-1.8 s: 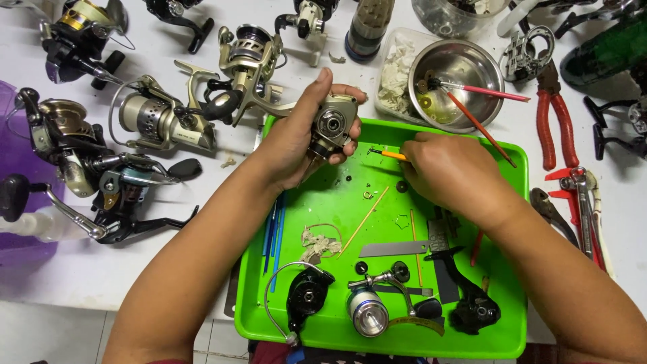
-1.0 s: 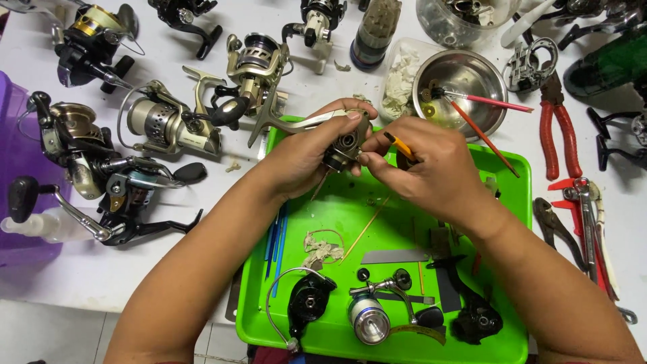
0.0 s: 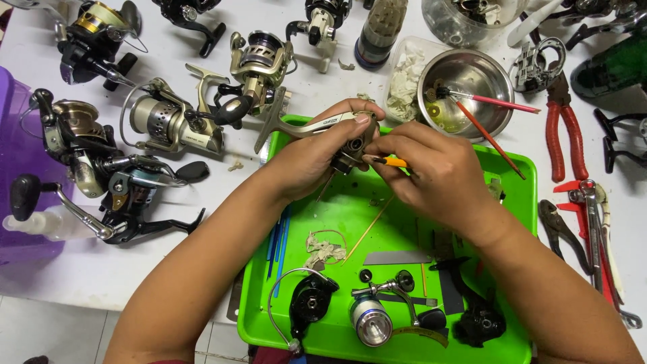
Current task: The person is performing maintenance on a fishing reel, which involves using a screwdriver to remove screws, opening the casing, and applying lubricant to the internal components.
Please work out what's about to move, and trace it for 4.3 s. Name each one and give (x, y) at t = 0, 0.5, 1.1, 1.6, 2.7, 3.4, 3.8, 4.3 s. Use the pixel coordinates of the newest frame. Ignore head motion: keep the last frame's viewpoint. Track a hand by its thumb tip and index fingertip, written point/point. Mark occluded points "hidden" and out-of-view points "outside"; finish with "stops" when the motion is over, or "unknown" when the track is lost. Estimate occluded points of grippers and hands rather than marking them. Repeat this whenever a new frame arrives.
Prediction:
yellow and white screwdriver: (399, 163) (393, 169) (417, 143) (479, 146) (547, 148) (502, 176) (495, 177) (484, 181)
left hand: (367, 120)/(382, 116) (366, 119)/(380, 117) (370, 124)/(384, 123) (364, 117)/(380, 117) (365, 139)/(381, 117) (378, 153)/(391, 147) stops
right hand: (385, 157)/(371, 149) (386, 157)/(371, 148) (366, 164)/(381, 155) (464, 147)/(457, 106) (590, 163)/(630, 113) (513, 193)/(600, 157) (505, 194)/(586, 160) (481, 201)/(582, 173)

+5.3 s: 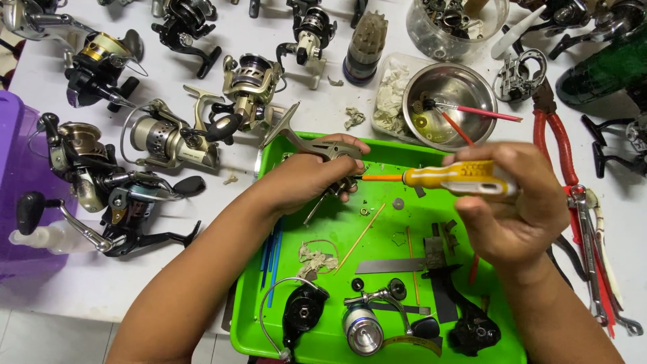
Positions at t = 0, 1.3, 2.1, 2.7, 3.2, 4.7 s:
silver-grey fishing reel body: (334, 159) (348, 146) (349, 141) stops
yellow and white screwdriver: (445, 178) (456, 152) (452, 163) (449, 166) (445, 169) (449, 172)
left hand: (358, 164)/(369, 153) (370, 150)/(383, 141) stops
right hand: (464, 201)/(508, 156) (502, 164)/(515, 112) (472, 195)/(504, 158) (464, 200)/(491, 158) (454, 198)/(480, 163) (449, 198)/(496, 169)

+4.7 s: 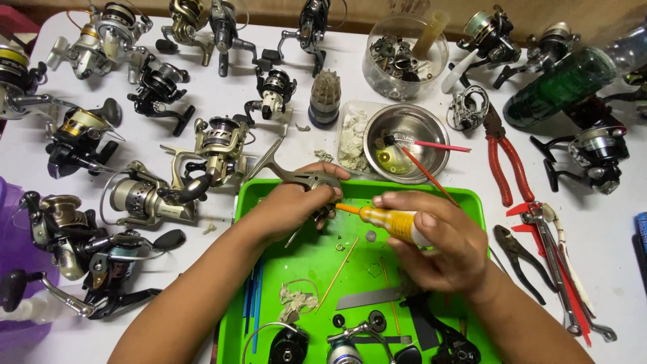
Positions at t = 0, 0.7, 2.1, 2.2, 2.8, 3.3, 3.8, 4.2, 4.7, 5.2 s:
silver-grey fishing reel body: (316, 186) (317, 190) (317, 190) (318, 190) (316, 189) (317, 191) (320, 191) (318, 191) (308, 178) (298, 171)
yellow and white screwdriver: (389, 219) (396, 227) (402, 220) (403, 221) (404, 220) (403, 225) (408, 224) (405, 222) (445, 203) (388, 194)
left hand: (333, 194)/(348, 181) (337, 196)/(348, 185) (340, 195)/(351, 183) (341, 194)/(351, 182) (340, 192)/(349, 181) (341, 194)/(350, 183) (342, 196)/(351, 184) (342, 195)/(350, 184) (312, 153)/(333, 159) (292, 145)/(317, 149)
right hand: (397, 239)/(420, 219) (405, 246)/(425, 230) (405, 234)/(439, 212) (415, 237)/(438, 215) (430, 241)/(454, 202) (421, 241)/(452, 218) (410, 236)/(442, 213) (409, 235)/(446, 210) (462, 202)/(504, 163) (388, 194)/(405, 163)

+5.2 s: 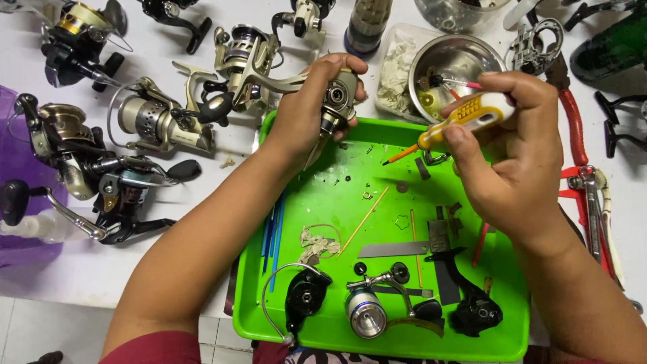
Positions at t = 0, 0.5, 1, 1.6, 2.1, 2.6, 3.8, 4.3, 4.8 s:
silver-grey fishing reel body: (337, 96) (332, 92) (331, 91) (330, 90) (331, 92) (334, 93) (366, 115) (374, 123) (374, 131)
yellow and white screwdriver: (453, 124) (412, 130) (394, 137) (394, 140) (442, 133) (407, 183) (450, 138) (446, 133) (442, 132)
left hand: (334, 60)/(362, 70) (329, 57)/(356, 64) (326, 55)/(357, 64) (321, 49)/(357, 62) (322, 49)/(360, 64) (323, 49)/(360, 68) (369, 130)/(380, 85) (393, 144)/(417, 92) (393, 151)/(416, 91)
right hand: (453, 125)/(484, 85) (412, 130)/(439, 91) (392, 139)/(412, 104) (395, 140)/(414, 107) (423, 139)/(417, 120) (363, 186)/(367, 180) (411, 131)/(409, 125) (407, 126)/(413, 117) (398, 137)/(407, 114)

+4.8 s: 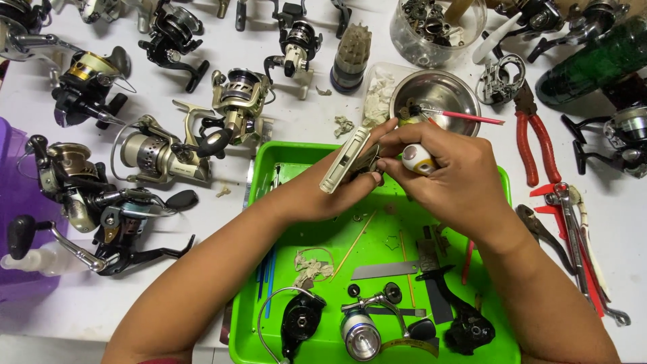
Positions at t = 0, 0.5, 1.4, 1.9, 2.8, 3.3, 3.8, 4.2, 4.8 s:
silver-grey fishing reel body: (359, 160) (361, 168) (362, 165) (363, 169) (364, 171) (361, 164) (342, 141) (349, 156) (353, 166)
yellow and white screwdriver: (418, 160) (425, 157) (519, 184) (498, 188) (494, 197) (483, 207) (455, 177) (457, 188) (454, 193)
left hand: (377, 177)/(394, 123) (380, 174)/(406, 167) (366, 149)/(402, 155) (371, 149)/(404, 158) (373, 152)/(406, 161) (381, 167)/(405, 158) (366, 154)/(385, 135) (366, 155)/(381, 110) (365, 164)/(386, 121)
right hand: (379, 165)/(386, 145) (382, 178)/(388, 157) (582, 226)/(576, 169) (527, 223)/(486, 168) (519, 234)/(487, 172) (489, 246)/(525, 200) (471, 214)/(521, 196) (466, 201)/(477, 185) (448, 200)/(462, 178)

